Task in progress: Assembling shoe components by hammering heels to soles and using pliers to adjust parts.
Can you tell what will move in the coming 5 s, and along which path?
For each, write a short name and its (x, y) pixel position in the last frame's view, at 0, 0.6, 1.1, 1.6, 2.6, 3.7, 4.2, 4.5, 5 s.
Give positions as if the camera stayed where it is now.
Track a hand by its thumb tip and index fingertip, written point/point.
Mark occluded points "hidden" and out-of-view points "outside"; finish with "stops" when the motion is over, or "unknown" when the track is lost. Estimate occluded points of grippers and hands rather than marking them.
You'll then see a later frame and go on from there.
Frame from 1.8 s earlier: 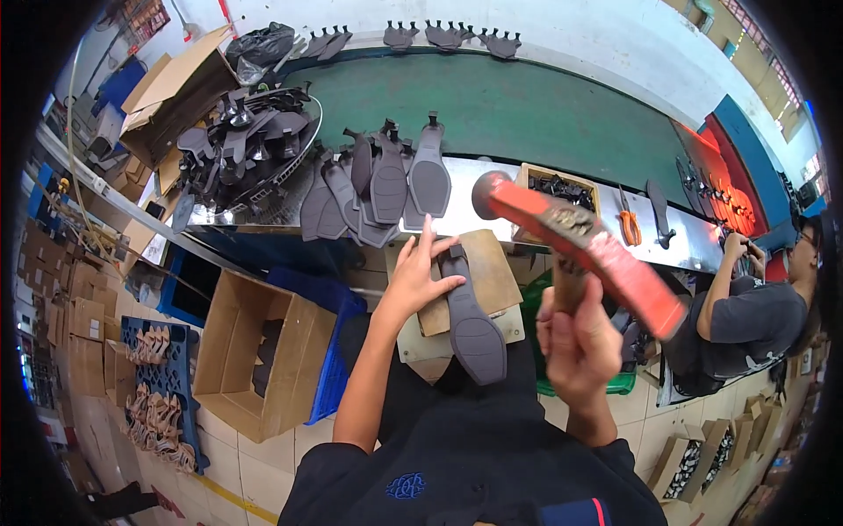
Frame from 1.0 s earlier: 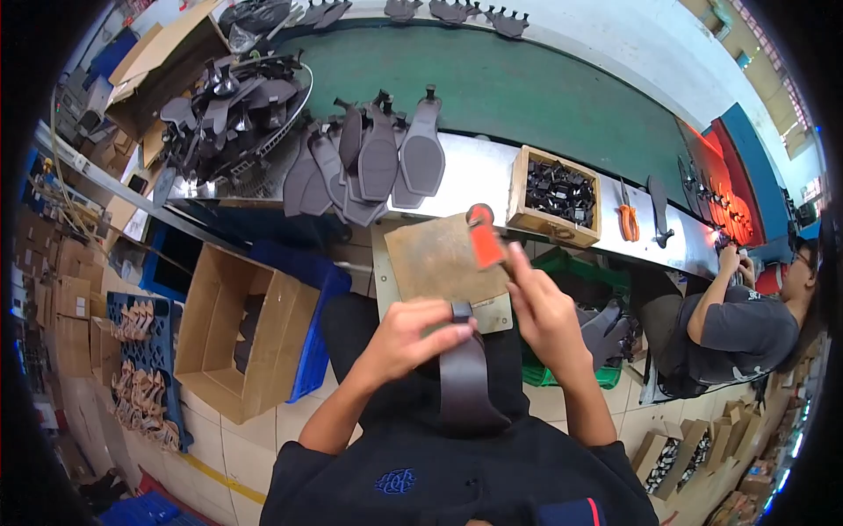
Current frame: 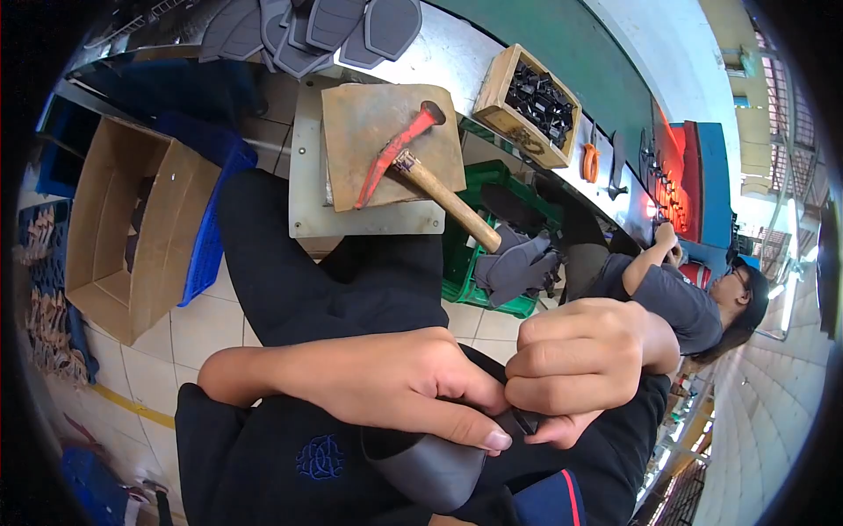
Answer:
orange-handled pliers: (590, 156) (590, 156) (592, 154) (608, 172) (522, 306) (521, 314) (519, 314) (518, 314) (517, 321)
dark gray heeled shoe sole: (441, 458) (433, 469) (420, 342) (451, 338) (436, 382) (432, 397) (437, 406) (433, 408) (428, 411)
left hand: (483, 445)/(498, 437) (475, 458)/(468, 435) (446, 294)/(453, 304) (468, 285)/(453, 308) (448, 332)/(447, 327) (441, 342)/(434, 341) (442, 351)/(442, 343) unknown
right hand: (528, 437)/(515, 387) (519, 428)/(505, 396) (594, 156)/(602, 159) (609, 184)/(586, 175) (560, 341)/(560, 320) (564, 352)/(563, 326) (566, 355)/(551, 319) (564, 356)/(548, 319) (554, 361)/(546, 324)

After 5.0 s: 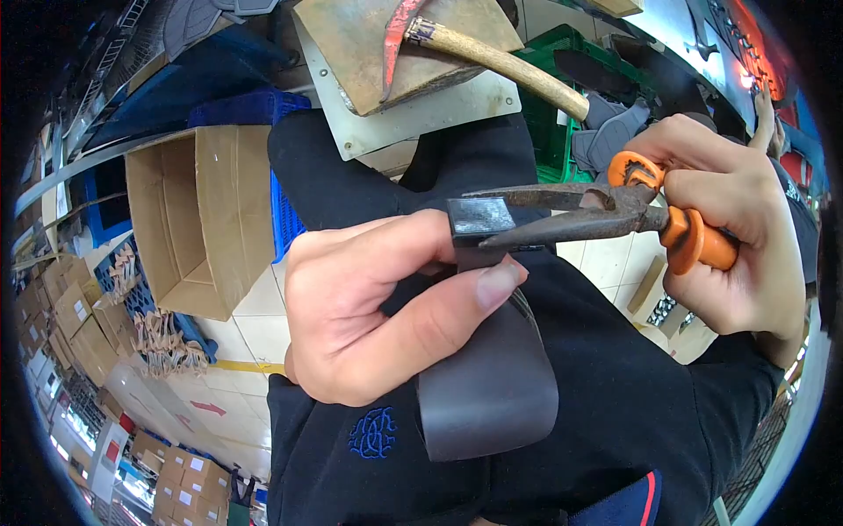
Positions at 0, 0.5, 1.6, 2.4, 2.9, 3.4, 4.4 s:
red-headed hammer with wooden handle: (443, 39) (443, 39) (443, 39) (443, 39) (443, 39) (443, 39) (631, 180)
orange-handled pliers: (626, 212) (625, 227) (659, 3) stops
dark gray heeled shoe sole: (487, 368) (482, 376) (547, 346) (616, 141) hidden hidden hidden
left hand: (493, 285)/(500, 254) (482, 293)/(475, 265) (561, 258)/(516, 216) (660, 159)/(657, 103) (552, 89)/(546, 38) (677, 81)/outside outside
right hand: (680, 277)/(666, 217) (669, 294)/(662, 226) outside/(652, 5) (628, 150)/(635, 147) unknown

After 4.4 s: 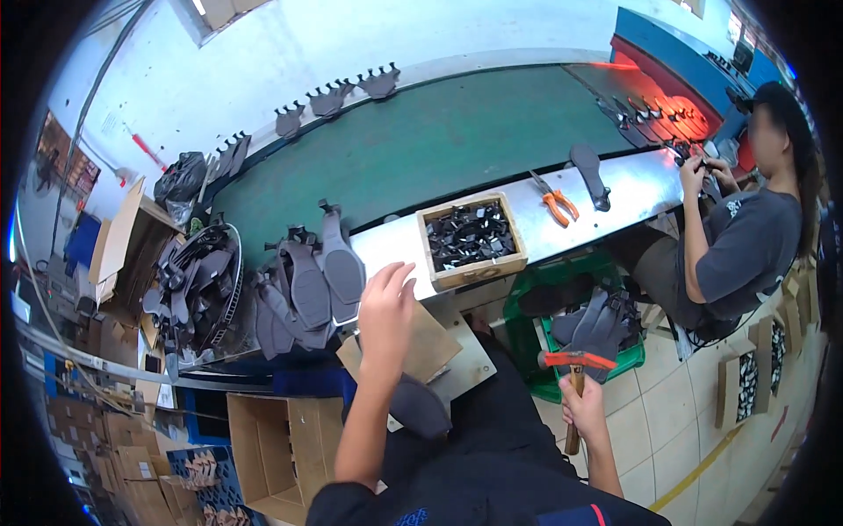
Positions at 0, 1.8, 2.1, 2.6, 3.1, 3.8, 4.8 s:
red-headed hammer with wooden handle: (577, 377) (414, 362) (427, 366) (414, 323) (387, 316) (379, 309) (423, 330)
dark gray heeled shoe sole: (411, 398) (411, 398) (411, 398) (397, 381) (424, 380) stops
small black heel tip: hidden (389, 396) (394, 400) (391, 346) (376, 337) stops
left hand: (414, 282)/(406, 263) (378, 401)/(365, 384) (389, 407)/(380, 395) (374, 346)/(348, 331) (385, 347)/(371, 340) (384, 347)/(380, 334) (399, 363)/(345, 319)
right hand: (561, 379)/(563, 384) (396, 393)/(392, 385) (404, 396)/(400, 387) (400, 351)/(397, 342) (379, 336)/(370, 319) (394, 340)/(386, 311) (426, 377)/(410, 353)

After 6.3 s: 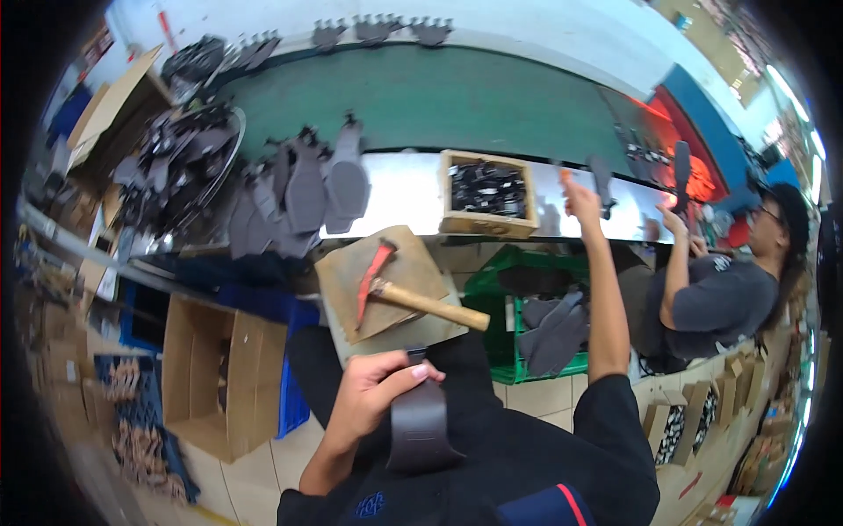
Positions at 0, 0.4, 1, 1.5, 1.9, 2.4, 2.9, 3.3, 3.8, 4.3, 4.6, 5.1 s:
orange-handled pliers: (565, 179) (496, 327) (478, 364) (477, 372) (480, 372) (477, 379) (475, 397) (471, 399) (466, 402) (468, 400) (477, 388) (568, 188)
dark gray heeled shoe sole: (420, 416) (427, 427) (416, 444) (413, 447) (415, 453) (417, 455) (416, 470) (415, 471) (408, 476) (415, 476) (421, 467) (416, 436)
small black heel tip: (416, 351) (423, 364) (416, 385) (414, 387) (417, 392) (421, 395) (417, 407) (410, 411) (411, 417) (413, 416) (419, 405) (402, 373)
left hand: (420, 370)/(428, 382) (429, 386)/(433, 393) (420, 410)/(425, 405) (417, 411)/(424, 405) (420, 416)/(425, 410) (422, 421)/(429, 411) (422, 428)/(451, 427) (418, 432)/(441, 434) (415, 446)/(443, 443) (419, 439)/(442, 441) (426, 428)/(441, 442) (413, 395)/(430, 394)
right hand: (564, 180)/(560, 186) (530, 349)/(524, 351) (527, 383)/(522, 371) (532, 392)/(522, 375) (538, 394)/(528, 382) (539, 400)/(528, 385) (507, 457)/(524, 396) (503, 457)/(518, 394) (504, 466)/(514, 397) (507, 460)/(515, 396) (520, 428)/(536, 383) (564, 187)/(576, 196)

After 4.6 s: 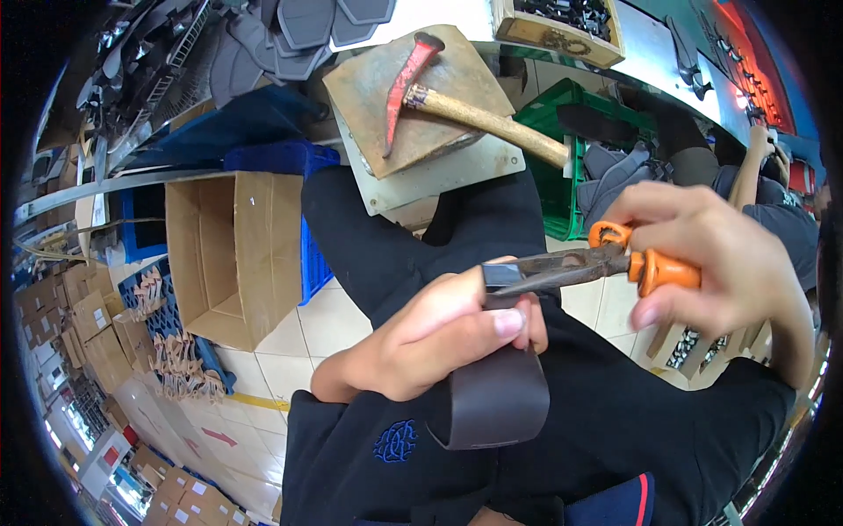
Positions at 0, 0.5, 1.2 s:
orange-handled pliers: (606, 262) (653, 47) (685, 49)
dark gray heeled shoe sole: (498, 381) (498, 331) (528, 255)
small black heel tip: (502, 276) (481, 219) (487, 142)
left hand: (516, 320)/(526, 338) (504, 261)/(519, 258) (522, 165)/(525, 169)
right hand: (640, 334)/(653, 265) (649, 44)/(660, 59) (641, 152)/(634, 144)

